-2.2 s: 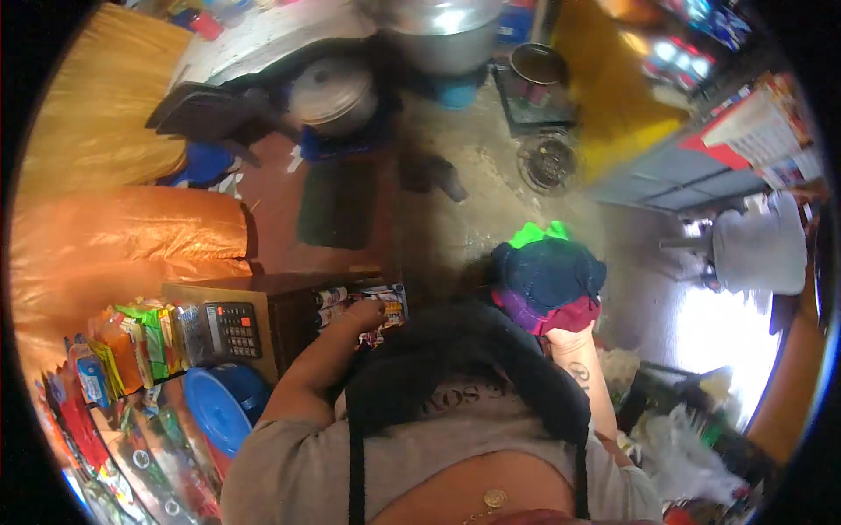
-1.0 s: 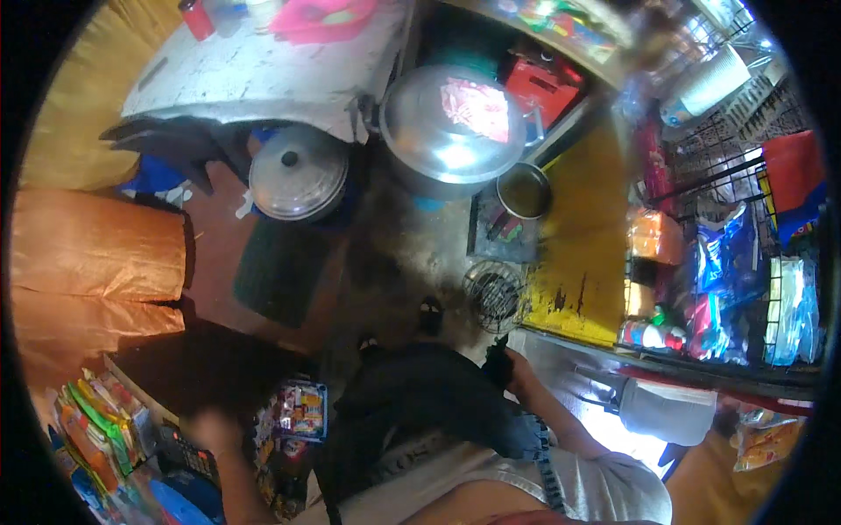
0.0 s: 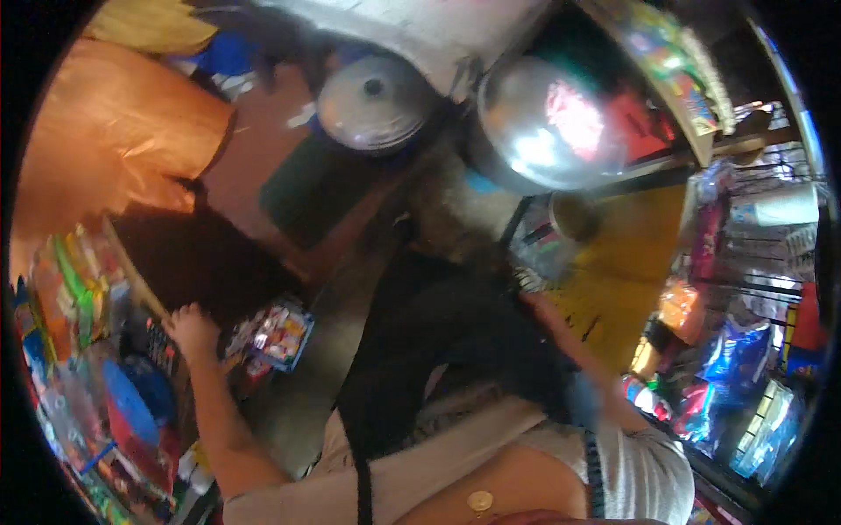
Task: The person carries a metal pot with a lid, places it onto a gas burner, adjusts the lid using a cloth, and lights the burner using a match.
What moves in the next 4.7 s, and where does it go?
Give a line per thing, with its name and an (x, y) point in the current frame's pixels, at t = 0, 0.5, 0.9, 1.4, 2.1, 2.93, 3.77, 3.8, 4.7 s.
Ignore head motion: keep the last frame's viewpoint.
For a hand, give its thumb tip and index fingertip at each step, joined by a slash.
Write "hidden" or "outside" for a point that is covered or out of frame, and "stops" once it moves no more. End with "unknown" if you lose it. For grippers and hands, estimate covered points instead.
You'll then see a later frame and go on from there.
purple potholder with green trim: hidden hidden hidden (468, 229) (470, 239) hidden hidden hidden (495, 250)
left hand: (203, 314)/(197, 309) (205, 319)/(197, 313) (219, 337)/(200, 324) (234, 276)/(218, 272) (287, 251)/(278, 248) (366, 124)/(369, 117) (458, 34)/(462, 27) (459, 34)/(462, 27) (514, 47)/(524, 38)
right hand: (521, 295)/(518, 304) (522, 308)/(521, 316) (492, 270)/(500, 277) (465, 235)/(474, 241) (467, 243)/(476, 249) (484, 321)/(492, 309) (488, 247)/(492, 265) (487, 244)/(490, 262) (496, 247)/(492, 259)

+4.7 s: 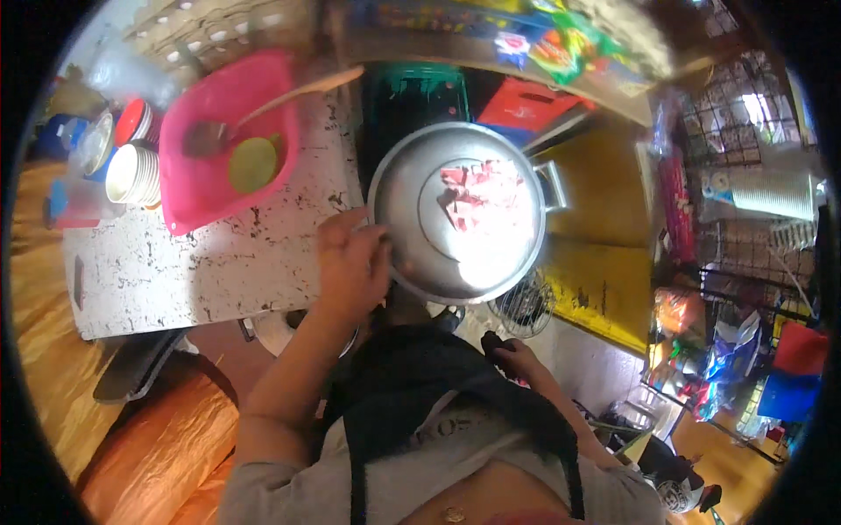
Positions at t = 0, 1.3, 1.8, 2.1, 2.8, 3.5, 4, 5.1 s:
large metal pot with lid: (457, 213) (457, 213) (457, 213) (457, 213) (461, 216) (463, 224) (515, 285) (548, 322)
pink and white patterned cloth: (482, 197) (375, 345) (391, 253) (377, 261) (361, 273) (361, 275) (417, 282) (509, 293)
purple potholder with green trim: (497, 349) (548, 303) (582, 194) (544, 178) (542, 184) (547, 203) (587, 302) (586, 365)
left hand: (381, 251)/(382, 232) (393, 343)/(390, 332) (399, 272)/(381, 261) (388, 278)/(370, 269) (365, 281)/(354, 280) (369, 263)/(365, 259) (426, 280)/(426, 274) (514, 294)/(510, 288)
right hand: (496, 351)/(499, 353) (566, 288)/(555, 289) (582, 188)/(580, 191) (546, 180)/(553, 176) (541, 176)/(540, 179) (549, 189)/(545, 192) (597, 293)/(591, 295) (590, 357)/(588, 357)

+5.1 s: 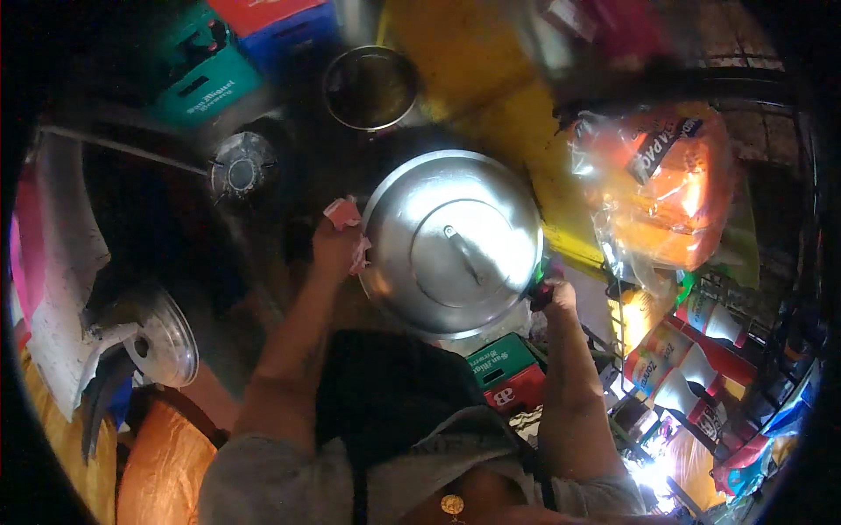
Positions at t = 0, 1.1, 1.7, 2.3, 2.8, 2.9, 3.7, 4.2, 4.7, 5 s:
pink and white patterned cloth: (347, 228) (372, 196) (370, 200) (383, 200) (384, 191) (383, 188) (273, 417) (252, 334) (99, 382) (45, 362)
purple potholder with green trim: (541, 289) (534, 308) (533, 302) (547, 297) (549, 296) (552, 295) (554, 320) hidden hidden hidden
left hand: (353, 228)/(349, 220) (382, 203)/(378, 195) (385, 204)/(384, 188) (398, 207)/(402, 190) (391, 204)/(396, 192) (381, 202)/(384, 187) (269, 405)/(262, 400) (265, 370)/(255, 340) (129, 419)/(85, 377) unknown
right hand: (544, 275)/(541, 276) (533, 299)/(535, 297) (538, 292)/(540, 292) (551, 286)/(548, 289) (555, 285)/(550, 284) (554, 284)/(552, 283) (560, 312)/(562, 307) (263, 358)/(260, 345) (554, 0)/(592, 26) (545, 9)/(571, 27)

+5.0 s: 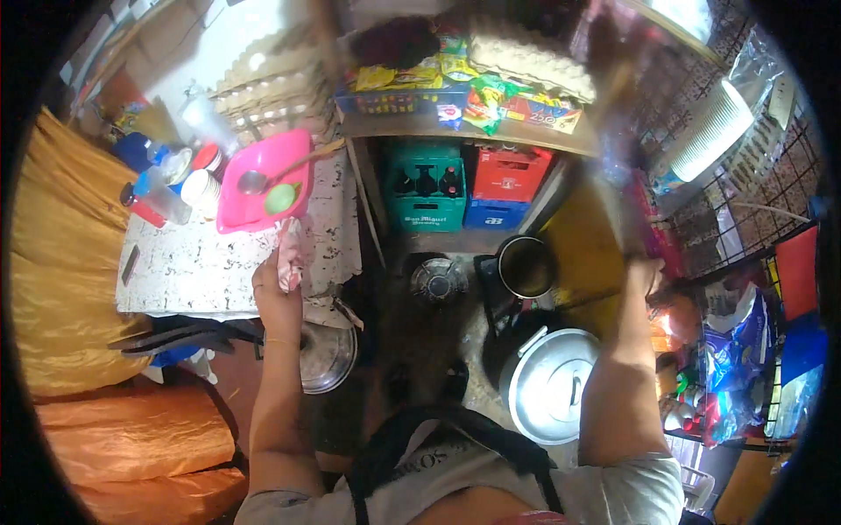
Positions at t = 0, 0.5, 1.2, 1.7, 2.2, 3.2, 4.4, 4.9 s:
pink and white patterned cloth: (289, 255) (449, 312) (547, 494) (526, 474) (555, 515) (523, 500) (359, 453) outside
purple potholder with green trim: hidden (442, 353) outside outside outside hidden hidden hidden
small matchbox: hidden (471, 396) hidden hidden hidden hidden (519, 434) (447, 422)
left hand: (296, 279)/(280, 251) (414, 360)/(424, 340) (549, 481)/(551, 476) (517, 465)/(525, 456) (546, 510)/(550, 499) (502, 501)/(515, 487) (367, 453)/(363, 436) outside
right hand: (644, 255)/(653, 264) (482, 388)/(473, 379) outside outside outside outside (510, 441)/(508, 427) (442, 423)/(433, 414)

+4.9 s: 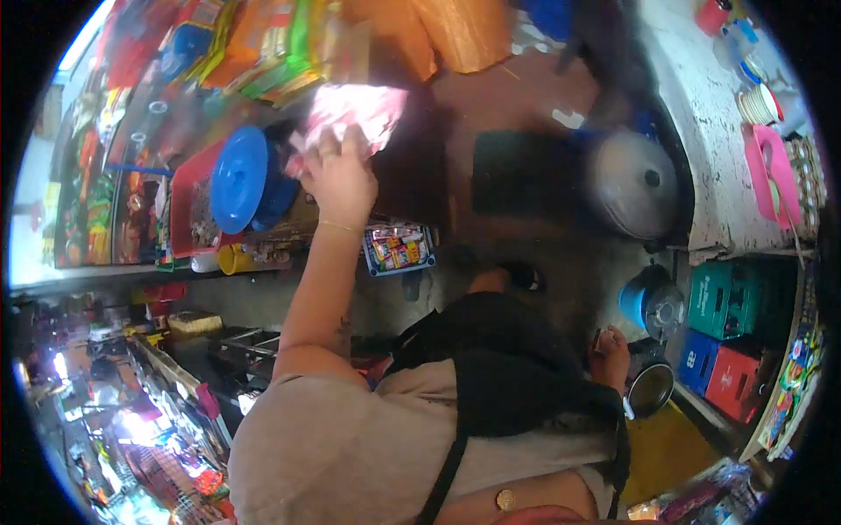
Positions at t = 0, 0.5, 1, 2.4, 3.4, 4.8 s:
pink and white patterned cloth: (351, 121) (339, 157) hidden hidden hidden hidden
small matchbox: (603, 344) (620, 324) (662, 364) (680, 304) (675, 365) (649, 332)
left hand: (364, 161)/(357, 124) (616, 333)/(625, 314) (661, 361)/(662, 358) (679, 307)/(676, 305) (661, 362)/(663, 367) (670, 320)/(674, 319)
right hand: (605, 340)/(609, 329) (606, 334)/(629, 322) (650, 364)/(668, 370) (679, 322)/(680, 324) (669, 372)/(668, 376) (656, 332)/(649, 333)

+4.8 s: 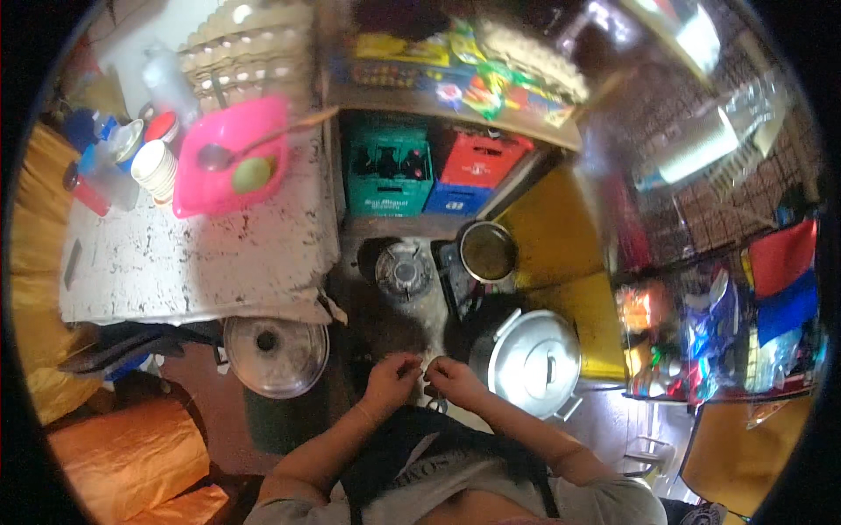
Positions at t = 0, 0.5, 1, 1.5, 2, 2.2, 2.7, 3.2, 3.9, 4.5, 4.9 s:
small matchbox: (427, 378) (408, 301) (399, 302) (416, 315) (426, 323) (414, 316) (415, 328) (406, 326) (389, 324) (381, 318) (387, 325)
left hand: (413, 364)/(412, 356) (396, 290)/(398, 288) (384, 302)/(384, 293) (392, 291)/(393, 286) (377, 285)/(375, 282) (404, 287)/(405, 282) (379, 276)/(378, 275) (392, 321)/(387, 322) (393, 324)/(386, 319) (382, 321)/(380, 321) (384, 320)/(382, 322)
right hand: (427, 370)/(429, 373) (410, 304)/(408, 310) (404, 289)/(404, 298) (417, 287)/(417, 290) (425, 307)/(429, 307) (419, 303)/(425, 302) (412, 324)/(414, 328) (394, 314)/(396, 309) (392, 340)/(398, 323) (393, 329)/(396, 319) (400, 339)/(396, 335)

